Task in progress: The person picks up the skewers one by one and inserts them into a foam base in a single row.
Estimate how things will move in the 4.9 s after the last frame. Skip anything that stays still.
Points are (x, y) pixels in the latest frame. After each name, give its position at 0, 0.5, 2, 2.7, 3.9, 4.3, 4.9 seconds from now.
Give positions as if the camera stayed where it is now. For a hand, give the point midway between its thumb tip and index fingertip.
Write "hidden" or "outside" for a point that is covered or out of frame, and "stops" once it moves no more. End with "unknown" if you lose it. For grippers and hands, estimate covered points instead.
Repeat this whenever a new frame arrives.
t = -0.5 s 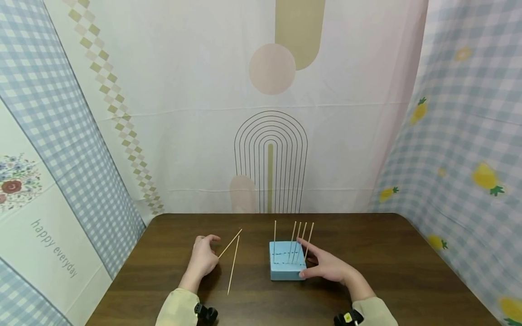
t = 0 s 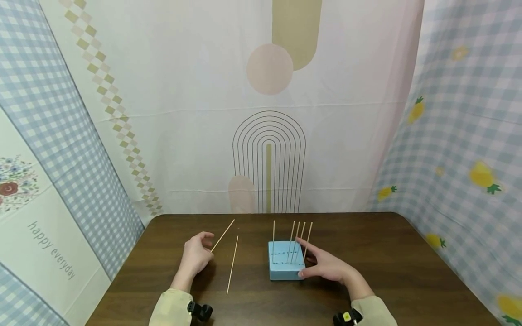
thin wooden skewer: (215, 245) (208, 228) (261, 221) (288, 235) (287, 240) stops
left hand: (212, 246) (214, 230) (265, 221) (292, 233) (290, 240) stops

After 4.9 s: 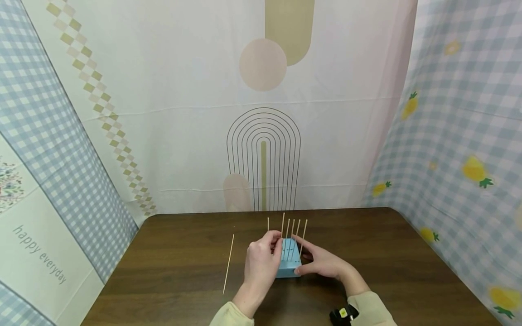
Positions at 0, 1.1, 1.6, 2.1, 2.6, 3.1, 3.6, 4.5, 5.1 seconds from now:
left hand: (285, 238) (284, 243) (284, 243) (284, 245) (269, 238) (237, 249) (233, 256) (229, 259) (225, 261)

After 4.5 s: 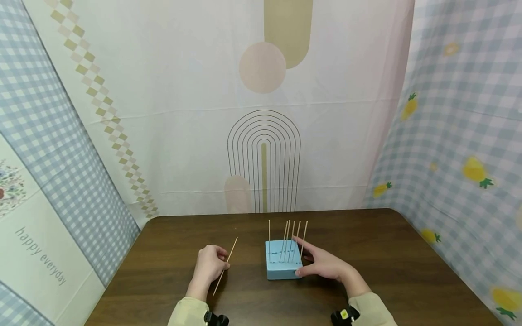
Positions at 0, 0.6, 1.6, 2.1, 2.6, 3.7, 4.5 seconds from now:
thin wooden skewer: (225, 266) (223, 267) (222, 267) (221, 267) (220, 264) (259, 219) (275, 219)
left hand: (230, 261) (227, 262) (223, 262) (225, 264) (223, 262) (266, 221) (280, 219)

